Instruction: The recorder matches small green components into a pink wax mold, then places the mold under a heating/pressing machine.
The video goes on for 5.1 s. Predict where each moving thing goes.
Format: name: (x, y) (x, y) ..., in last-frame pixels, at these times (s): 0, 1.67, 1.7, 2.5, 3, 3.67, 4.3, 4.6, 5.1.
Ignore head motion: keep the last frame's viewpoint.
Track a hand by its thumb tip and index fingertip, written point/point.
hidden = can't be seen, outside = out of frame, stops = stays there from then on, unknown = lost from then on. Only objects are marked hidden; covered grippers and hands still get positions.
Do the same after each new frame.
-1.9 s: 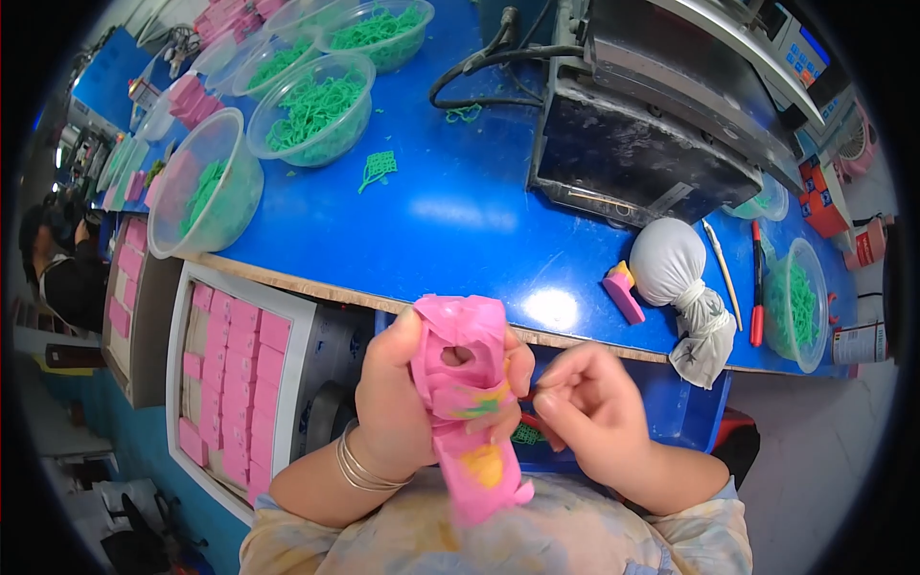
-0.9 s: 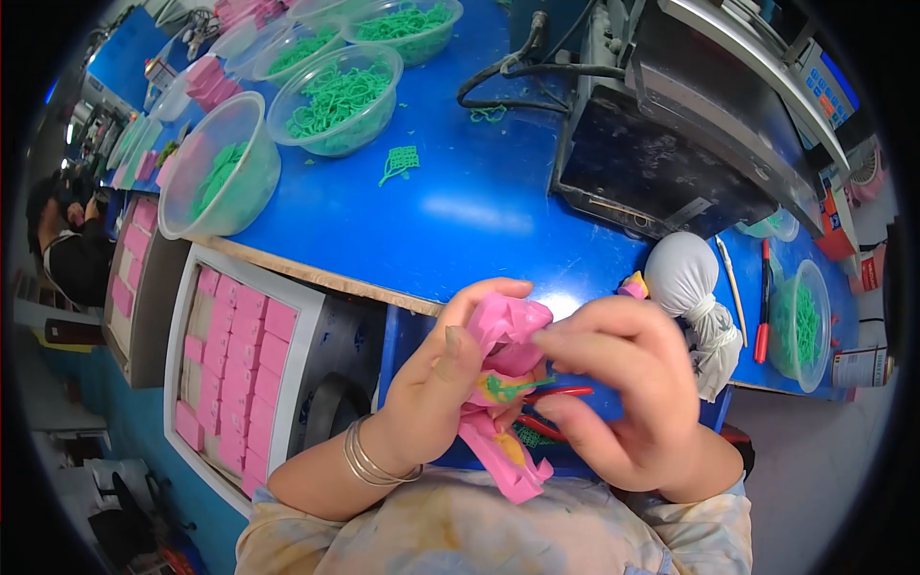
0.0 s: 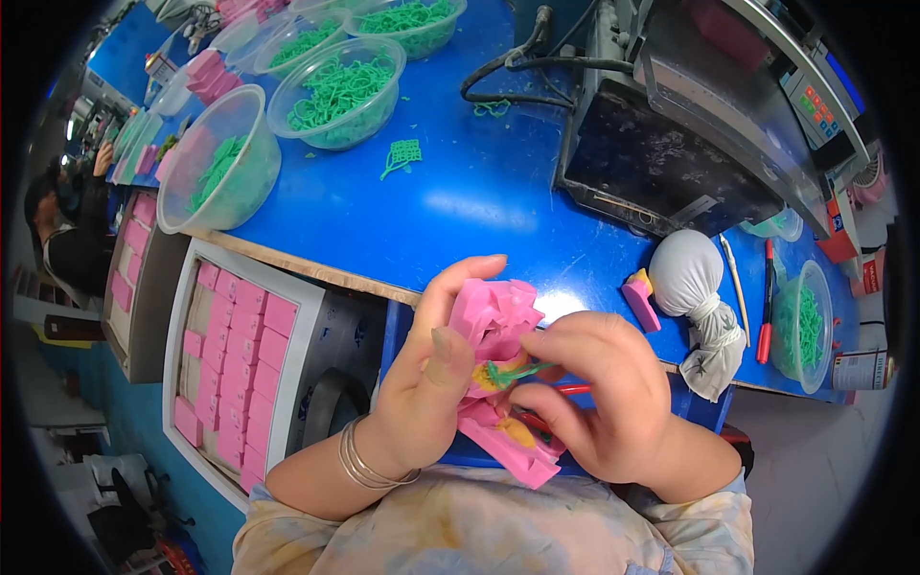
pink rubber mold with yellow cavity: (499, 371) (541, 243) stops
green wax ring: (510, 374) (482, 299) (480, 303) (544, 367) (548, 362) (538, 350) (534, 344) stops
left hand: (441, 328)/(498, 263) (508, 341)/(517, 321) (500, 333)/(511, 314) (552, 385)/(559, 361) (552, 382)/(559, 362) (545, 376)/(553, 353) (538, 371)/(547, 344) stops
right hand: (528, 395)/(537, 348) (556, 370)/(540, 324) (556, 369)/(540, 337) (578, 383)/(567, 362) (584, 379)/(573, 359) (570, 362)/(555, 343) (565, 356)/(547, 338) (566, 360)/(546, 338) (569, 346)/(551, 331)

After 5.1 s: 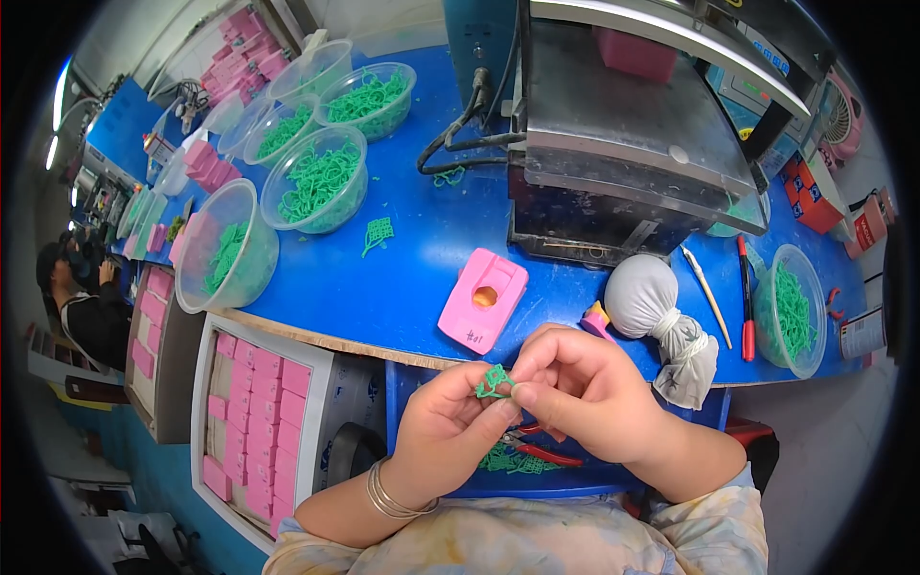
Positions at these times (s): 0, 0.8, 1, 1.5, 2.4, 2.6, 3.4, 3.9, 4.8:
pink rubber mold with yellow cavity: (482, 300) (482, 300) (482, 300) (482, 300) (465, 351) (424, 370) (501, 379) (498, 390) (526, 428)
pink mold insert with yellow tip: (595, 321) (595, 321) hidden hidden (554, 424) (505, 452) (572, 345) (527, 374) hidden
green wax ring: (496, 382) (400, 342) (318, 263) hidden hidden hidden hidden hidden hidden
left hand: (506, 408)/(512, 379) (416, 369)/(419, 373) (329, 297)/(338, 314) (245, 117)/(243, 120) (477, 371)/(483, 307) (331, 323)/(463, 330) (501, 390)/(509, 326) (466, 386)/(505, 342) (524, 446)/(511, 403)
right hand: (522, 383)/(508, 372) (621, 342)/(618, 294) (603, 364)/(598, 320) (567, 364)/(554, 332) (558, 410)/(552, 392) (518, 442)/(504, 431) (600, 358)/(603, 324) (567, 413)/(549, 367) (529, 386)/(536, 385)

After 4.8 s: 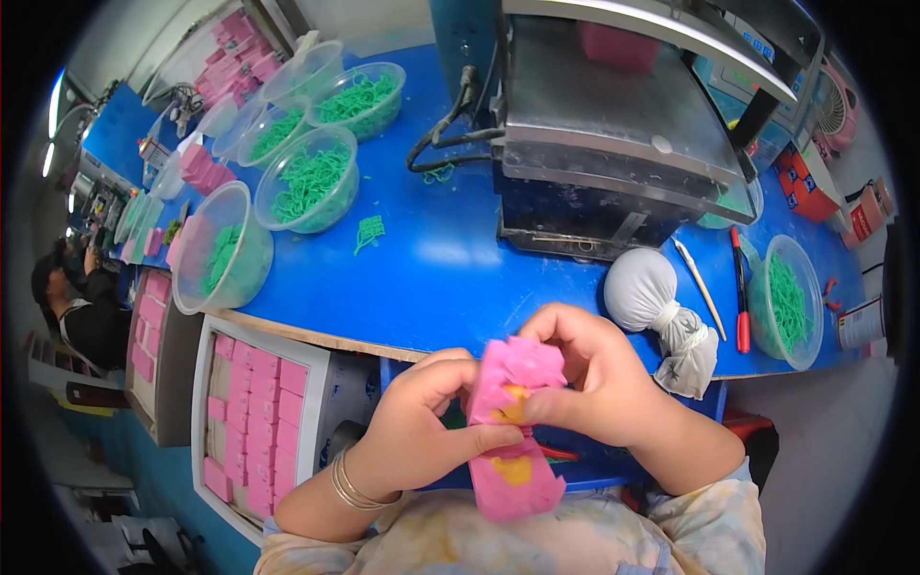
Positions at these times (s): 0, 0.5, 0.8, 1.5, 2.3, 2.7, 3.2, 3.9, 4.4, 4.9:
pink rubber mold with yellow cavity: (515, 420) (506, 420) (500, 425) (500, 412) (500, 375) (481, 388) (416, 309) (318, 342) (473, 406) (582, 436)
pink rubber mold block: (620, 47) (620, 47) (620, 47) (620, 47) (620, 47) (620, 47) (620, 47) (648, 239) (420, 307) (442, 305)
clear acrylic plate: (615, 118) (615, 118) (615, 118) (615, 118) (615, 118) (615, 118) (615, 118) (607, 338) (584, 359) (571, 396)
left hand: (516, 439)/(503, 396) (502, 426)/(493, 388) (497, 423)/(480, 381) (497, 407)/(511, 353) (510, 408)/(493, 326) (495, 438)/(478, 344) (443, 359)/(394, 264) (418, 417)/(266, 273) (453, 351)/(399, 257) (552, 467)/(587, 489)
right hand: (517, 378)/(526, 378) (505, 427)/(499, 371) (497, 427)/(472, 368) (487, 432)/(512, 402) (516, 396)/(538, 356) (518, 417)/(496, 345) (555, 425)/(505, 399) (691, 448)/(611, 349) (623, 449)/(583, 380) (570, 473)/(547, 459)

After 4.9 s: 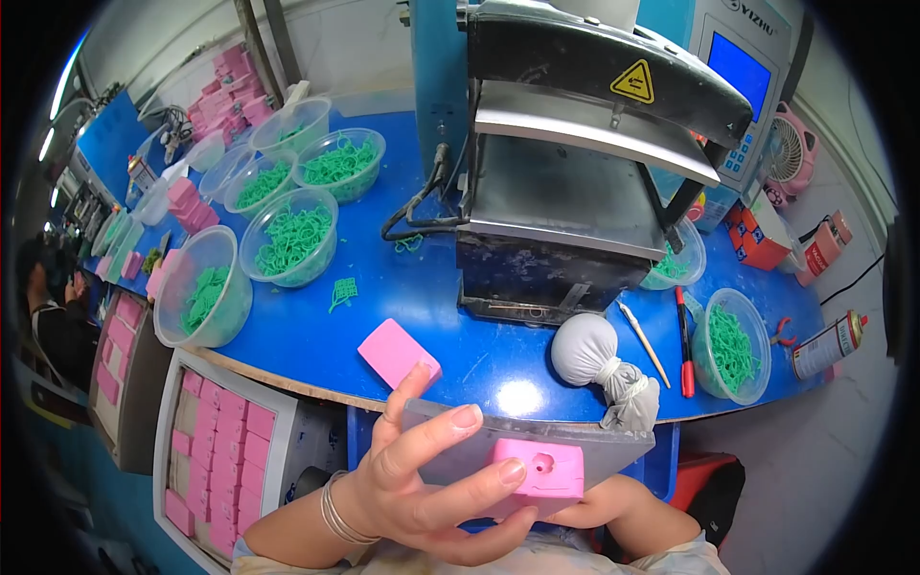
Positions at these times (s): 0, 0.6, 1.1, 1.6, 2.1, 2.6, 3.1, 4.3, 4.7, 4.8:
pink rubber mold with yellow cavity: (535, 476) (626, 282) (621, 228) (591, 148) (567, 147) hidden hidden hidden hidden hidden
clear acrylic plate: (525, 443) (581, 413) (583, 367) (582, 215) (566, 210) (565, 222) stops
pink rubber mold with round hole: (181, 443) (181, 443) (181, 443) (181, 443) hidden hidden hidden hidden (171, 443) (168, 430)
left hand: (509, 501)/(540, 514) (430, 387)/(388, 330) (432, 382)/(389, 318) (441, 384)/(393, 312) (425, 382)/(382, 315) (424, 377)/(380, 316) (418, 375)/(378, 315) (178, 410)/(175, 414) (169, 435)/(174, 443) (160, 425)/(165, 428)
right hand: (527, 511)/(505, 499) (678, 512)/(599, 414) (721, 425)/(611, 335) (694, 264)/(636, 240) (663, 254)/(594, 279) (642, 237)/(581, 281) (630, 226)/(569, 278) unknown

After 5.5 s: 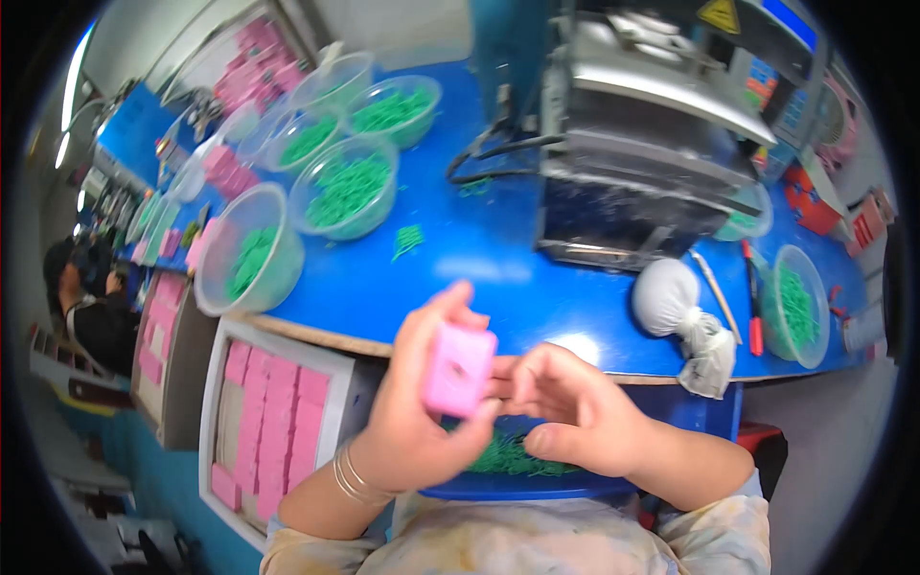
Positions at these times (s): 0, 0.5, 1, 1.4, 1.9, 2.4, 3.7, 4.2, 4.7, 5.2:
pink rubber mold with round hole: (460, 369) (523, 362) (478, 346) (544, 336) (553, 392) (413, 352) (497, 382) (530, 376) (516, 356) (520, 355)
pink mold insert with yellow tip: hidden hidden (597, 284) (563, 297) stops
green wax ring: hidden hidden hidden (508, 341) (447, 341) (389, 340) (505, 383) (515, 373) (525, 362) (512, 368)
left hand: (491, 406)/(469, 306) (553, 407)/(535, 362) (411, 329)/(430, 333) (502, 397)/(497, 317) (567, 429)/(554, 348) (292, 322)/(434, 273) (410, 329)/(476, 314) (547, 409)/(513, 320) (521, 355)/(505, 288) (490, 334)/(495, 268)
right hand: (511, 438)/(520, 402) (525, 391)/(529, 389) (620, 277)/(604, 339) (532, 390)/(528, 354) (531, 406)/(524, 391) (491, 427)/(503, 394) (522, 392)/(530, 348) (533, 405)/(541, 384) (550, 391)/(548, 353) (536, 388)/(525, 369)

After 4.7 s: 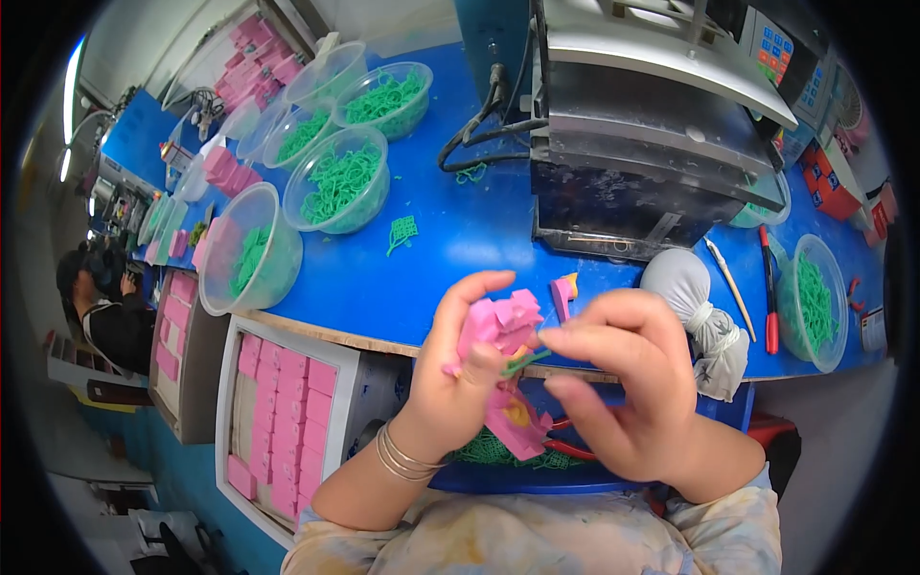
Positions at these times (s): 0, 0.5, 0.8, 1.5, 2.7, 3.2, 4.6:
pink rubber mold with round hole: (503, 362) (506, 364) (504, 361) (477, 271) stops
green wax ring: (523, 361) (508, 368) (515, 359) (569, 287) (510, 382) (516, 363) (527, 371)
left hand: (517, 356)/(504, 281) (476, 337)/(495, 259) (462, 321)/(489, 253) (501, 319)/(457, 252) (526, 382)/(539, 362) (530, 379)/(531, 360) (537, 388)/(541, 362)
right hand: (546, 395)/(541, 357) (536, 388)/(523, 369) (533, 372)/(527, 348) (594, 314)/(561, 287) (549, 389)/(521, 334) (542, 385)/(543, 405) (555, 380)/(543, 368)

